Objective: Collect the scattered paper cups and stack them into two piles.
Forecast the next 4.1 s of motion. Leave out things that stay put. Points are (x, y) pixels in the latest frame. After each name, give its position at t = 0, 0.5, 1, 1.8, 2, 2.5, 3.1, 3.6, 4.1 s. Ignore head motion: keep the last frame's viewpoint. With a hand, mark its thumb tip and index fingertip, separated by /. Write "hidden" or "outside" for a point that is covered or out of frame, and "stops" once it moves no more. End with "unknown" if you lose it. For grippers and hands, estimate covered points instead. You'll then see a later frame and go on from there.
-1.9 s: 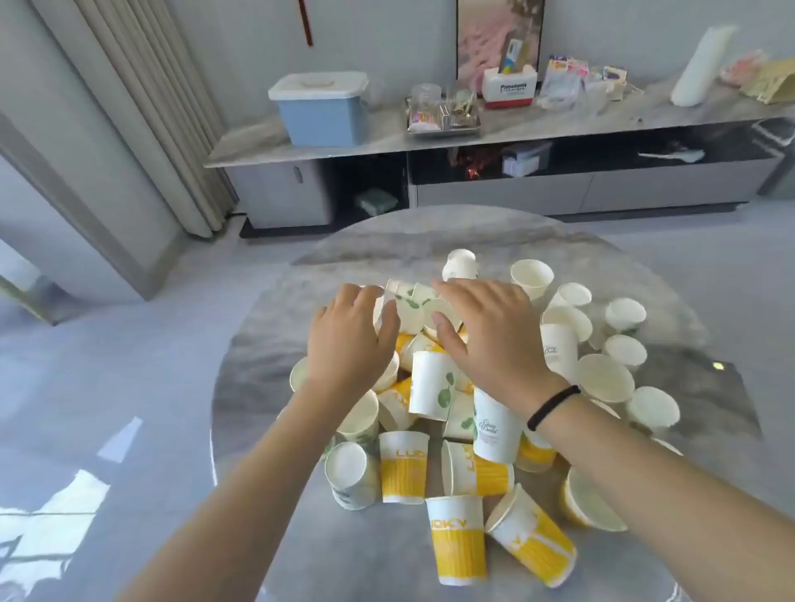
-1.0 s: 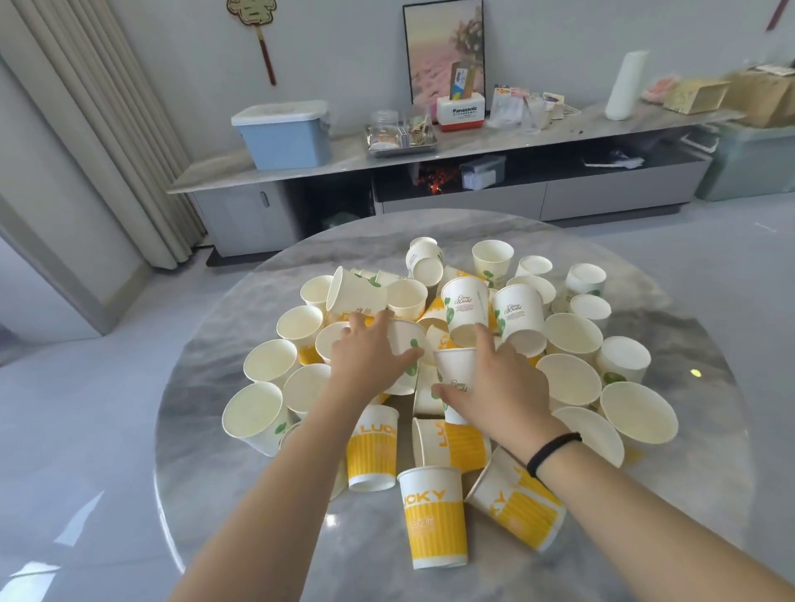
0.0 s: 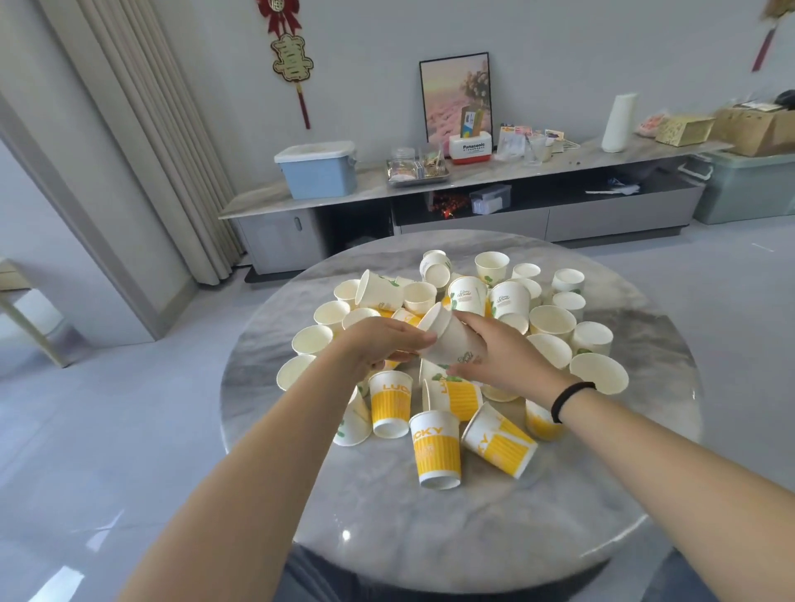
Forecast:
white leaf-print paper cup: (457, 341) (399, 370) (382, 382) (362, 415) (361, 406) (359, 400) (393, 372) (384, 370) (401, 348)
white leaf-print paper cup: (353, 420) (353, 420) (344, 416) (338, 428) hidden hidden hidden hidden hidden
white leaf-print paper cup: (296, 374) (296, 374) (296, 374) (296, 374) (295, 373) (319, 386) hidden hidden hidden
left hand: (438, 340)/(427, 344) (341, 389)/(335, 366) (340, 420)/(339, 377) (328, 409)/(339, 380) (319, 378)/(329, 363) (300, 375)/(305, 382) (347, 375)/(344, 383) (354, 344)/(352, 357) (313, 360)/(313, 358)
right hand: (442, 369)/(444, 312) (395, 395)/(406, 340) (383, 404)/(375, 355) (359, 434)/(352, 385) (352, 427)/(352, 384) (348, 412)/(360, 382) (384, 390)/(401, 359) (375, 385)/(388, 347) (389, 364)/(409, 328)

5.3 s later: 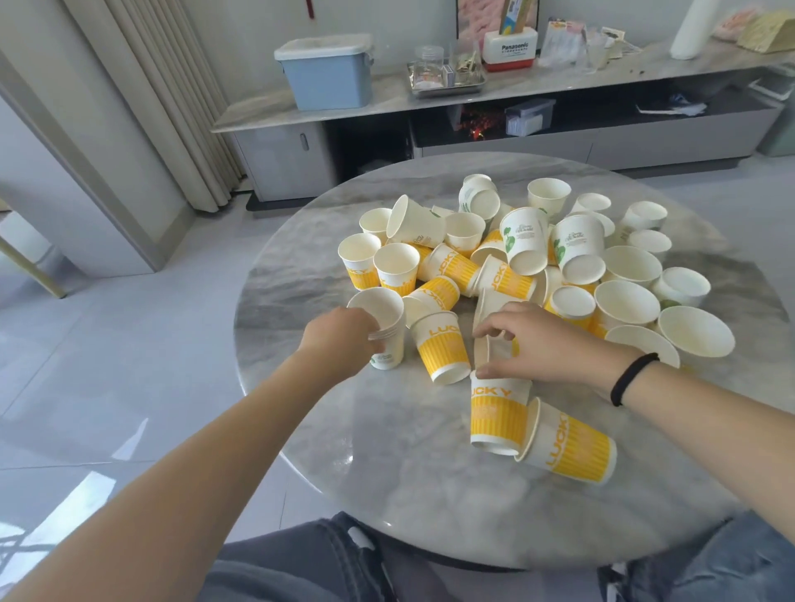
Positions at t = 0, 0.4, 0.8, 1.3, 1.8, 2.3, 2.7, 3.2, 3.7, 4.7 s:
yellow striped paper cup: (568, 443) (590, 465) (593, 464) (573, 402) (547, 401) (567, 392) (595, 388) (565, 356) (536, 337) (492, 323)
yellow striped paper cup: (498, 415) (498, 415) (487, 426) (510, 373) hidden hidden hidden hidden hidden hidden
yellow striped paper cup: (441, 348) (441, 348) (441, 348) (441, 348) (493, 381) (535, 385) hidden hidden hidden hidden
yellow striped paper cup: (497, 354) (497, 354) (497, 354) (497, 354) (497, 354) (497, 354) (518, 363) (519, 338) hidden hidden
white leaf-print paper cup: (497, 307) (497, 307) (497, 307) (497, 307) (497, 307) (497, 307) (497, 307) (497, 307) (502, 307) (381, 268)
left hand: (382, 336)/(372, 325) (467, 341)/(451, 327) (510, 395)/(497, 388) (501, 342)/(500, 358) (468, 347)/(466, 361) (517, 352)/(513, 373) (502, 342)/(501, 357) (527, 353)/(512, 363) (493, 291)/(476, 309) (385, 250)/(377, 259)
right hand: (471, 369)/(468, 330) (533, 459)/(525, 371) (537, 474)/(542, 401) (513, 406)/(531, 366) (508, 424)/(521, 377) (524, 419)/(534, 367) (550, 414)/(568, 369) (510, 383)/(526, 307) (516, 369)/(515, 344) (461, 346)/(471, 289)

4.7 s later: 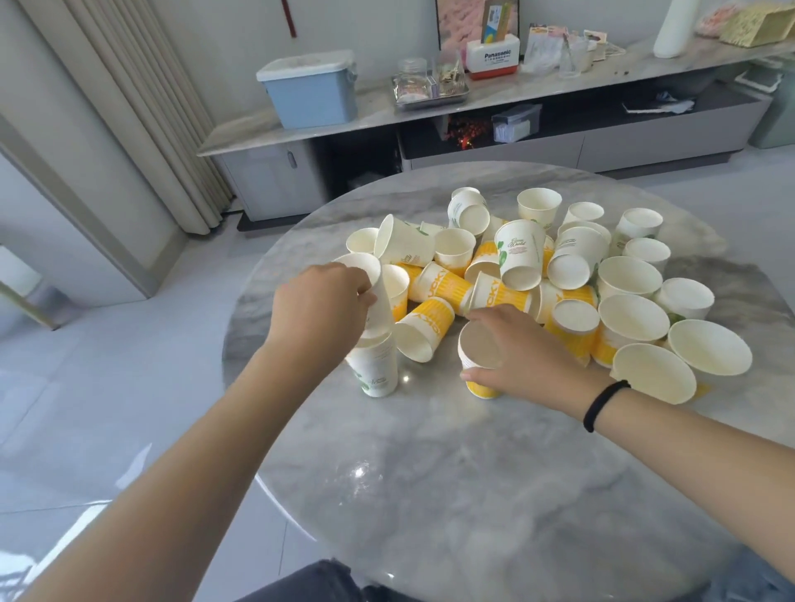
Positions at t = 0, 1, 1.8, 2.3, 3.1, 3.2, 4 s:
yellow striped paper cup: (481, 360) (480, 354) (510, 349) (465, 310) (434, 299) (437, 299) (440, 309)
yellow striped paper cup: (424, 329) (432, 323) (461, 313) hidden hidden hidden hidden
yellow striped paper cup: (395, 290) (395, 290) (396, 290) (396, 290) (414, 281) hidden hidden
white leaf-print paper cup: (404, 241) (404, 241) (404, 241) (404, 241) (404, 241) (406, 240) (370, 305)
left hand: (366, 281)/(360, 289) (417, 325)/(425, 317) (441, 285)/(441, 285) (408, 253)/(402, 278) (416, 249)/(408, 269) (407, 236)/(383, 244) (373, 296)/(366, 305)
right hand: (454, 376)/(462, 313) (469, 379)/(473, 305) (489, 371)/(513, 316) (439, 327)/(464, 276) (412, 309)/(443, 271) (415, 309)/(446, 275) (418, 324)/(449, 286)

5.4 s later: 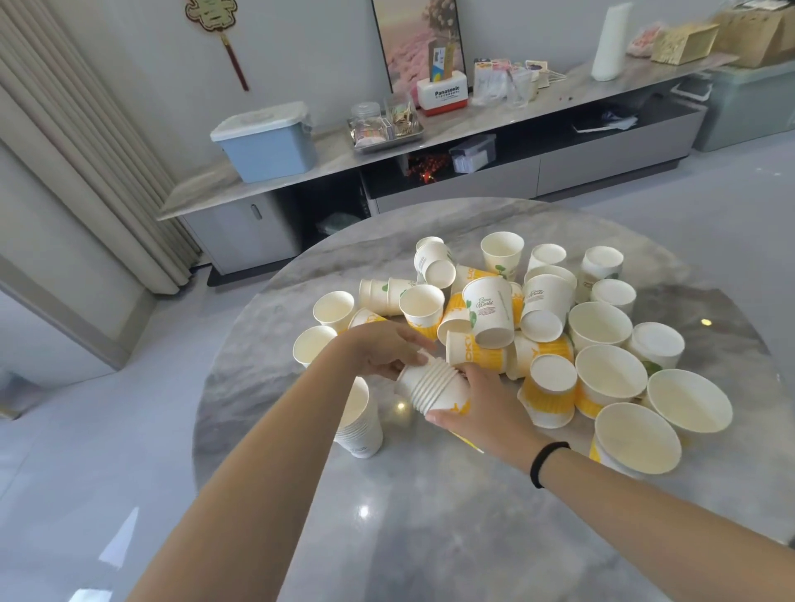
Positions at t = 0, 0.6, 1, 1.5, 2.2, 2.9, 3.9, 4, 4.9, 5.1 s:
yellow striped paper cup: (441, 392) (411, 363) (393, 365) (386, 353) (371, 347) (355, 342) (334, 337) stops
yellow striped paper cup: (369, 321) (381, 333) (376, 350) hidden hidden hidden hidden hidden hidden hidden
yellow striped paper cup: (334, 310) (334, 310) (334, 310) (338, 313) (358, 338) hidden hidden hidden hidden hidden
yellow striped paper cup: (314, 346) (314, 346) (314, 346) (314, 346) (308, 359) (336, 328) hidden hidden hidden hidden
left hand: (422, 361)/(438, 351) (362, 321)/(358, 314) (375, 342)/(383, 337) (336, 308)/(332, 310) (330, 329)/(313, 327) (337, 315)/(345, 312) (395, 277)/(377, 283) (399, 277)/(378, 279) (372, 264)/(380, 269) (371, 263)/(381, 271)
right hand: (424, 411)/(451, 369) (402, 381)/(436, 354) (384, 383)/(415, 348) (378, 372)/(408, 338) (366, 369)/(395, 337) (343, 361)/(367, 325) (417, 305)/(413, 317) (420, 285)/(413, 290) (411, 286)/(444, 236) (408, 291)/(438, 237)

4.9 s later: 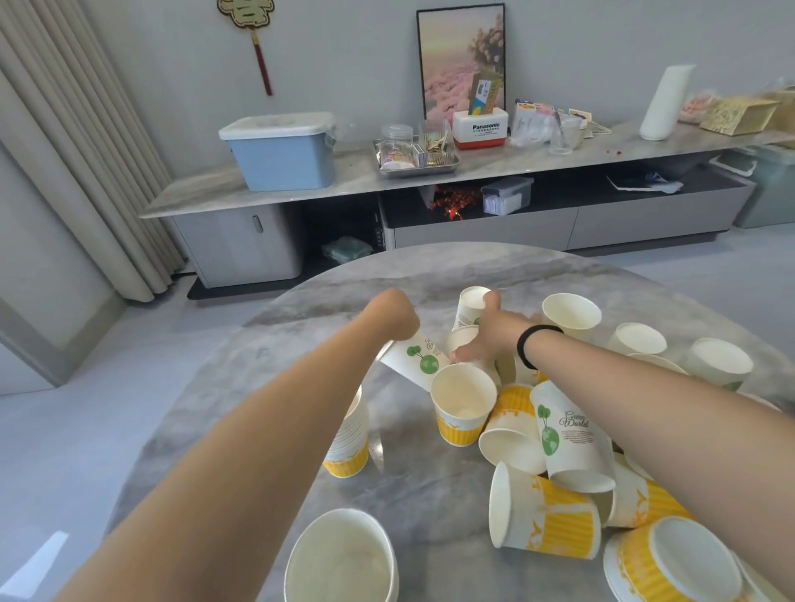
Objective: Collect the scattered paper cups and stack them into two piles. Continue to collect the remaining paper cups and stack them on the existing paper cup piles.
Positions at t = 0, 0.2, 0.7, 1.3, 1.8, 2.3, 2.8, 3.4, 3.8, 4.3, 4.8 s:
white leaf-print paper cup: (342, 561) (342, 561) (342, 561) (342, 561) (342, 561) (342, 561) (342, 561) (356, 581) (340, 581) stops
nested white leaf-print cups: (416, 357) (413, 358) (405, 323) (413, 316) (416, 319) (436, 386) (330, 589) (333, 571) hidden hidden hidden
white leaf-print paper cup: (472, 344) (467, 346) (449, 336) (423, 320) hidden hidden hidden hidden hidden hidden hidden
white leaf-print paper cup: (473, 305) (473, 305) (473, 305) (469, 321) (486, 309) (489, 381) hidden hidden hidden hidden hidden
yellow striped paper cup: (544, 514) (544, 514) (544, 514) (544, 514) (544, 514) (544, 514) (544, 514) (544, 514) (544, 514) outside outside
left hand: (398, 318)/(407, 325) (396, 315)/(409, 328) (383, 293)/(405, 283) (389, 290)/(384, 268) (370, 294)/(388, 304) (442, 315)/(451, 328) (343, 532)/(342, 394) outside/(392, 501) outside outside outside
right hand: (446, 353)/(492, 291) (442, 361)/(484, 292) (444, 354)/(447, 294) (455, 311)/(456, 283) (515, 277)/(507, 269) (497, 332)/(479, 353) (505, 474)/(491, 478) outside outside outside outside

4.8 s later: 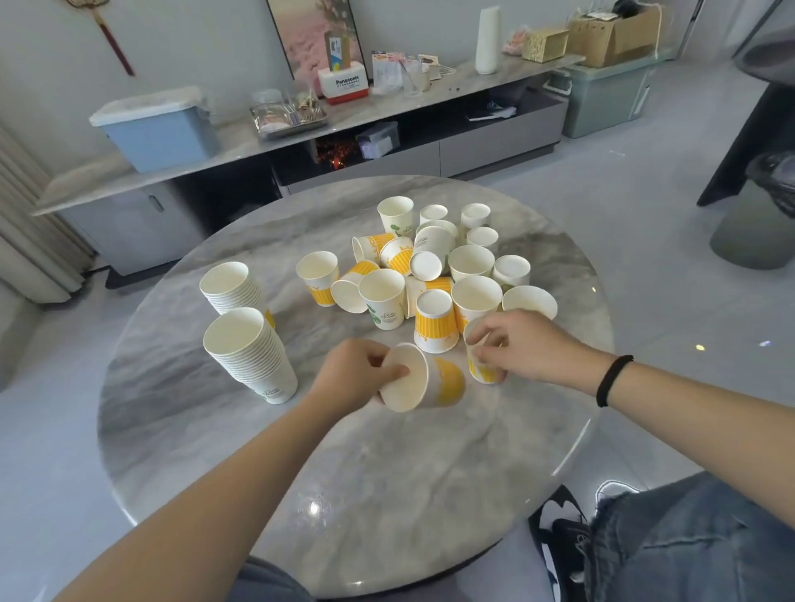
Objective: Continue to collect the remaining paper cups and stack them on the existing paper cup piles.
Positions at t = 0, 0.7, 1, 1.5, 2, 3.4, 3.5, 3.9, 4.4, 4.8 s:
yellow striped paper cup: (422, 379) (398, 359) (403, 353) (429, 338) (426, 352) (407, 353) (406, 356) (395, 343) (398, 356) (379, 364)
yellow striped paper cup: (486, 350) (484, 349) (471, 345) (448, 337) (441, 347) hidden hidden hidden hidden hidden
yellow striped paper cup: (529, 305) (529, 305) (529, 305) (529, 305) (520, 318) (416, 339) (416, 340) (406, 331) hidden hidden
yellow striped paper cup: (477, 298) (477, 298) (477, 298) (477, 298) (477, 298) (471, 296) (470, 296) (476, 304) (408, 336) (380, 347)
left hand: (403, 368)/(397, 375) (394, 341)/(384, 320) (400, 349)/(395, 347) (422, 328)/(440, 339) (403, 330)/(415, 335) (377, 318)/(387, 323) (378, 319)/(389, 324) (365, 311)/(374, 318) (387, 320)/(400, 329) (351, 330)/(355, 336)
right hand: (474, 346)/(467, 340) (474, 365)/(477, 312) (467, 373)/(459, 313) (417, 365)/(433, 292) (504, 327)/(526, 267) (457, 319)/(476, 273) (455, 312)/(477, 268) (463, 328)/(479, 271) (392, 363)/(382, 308) (417, 320)/(413, 297)

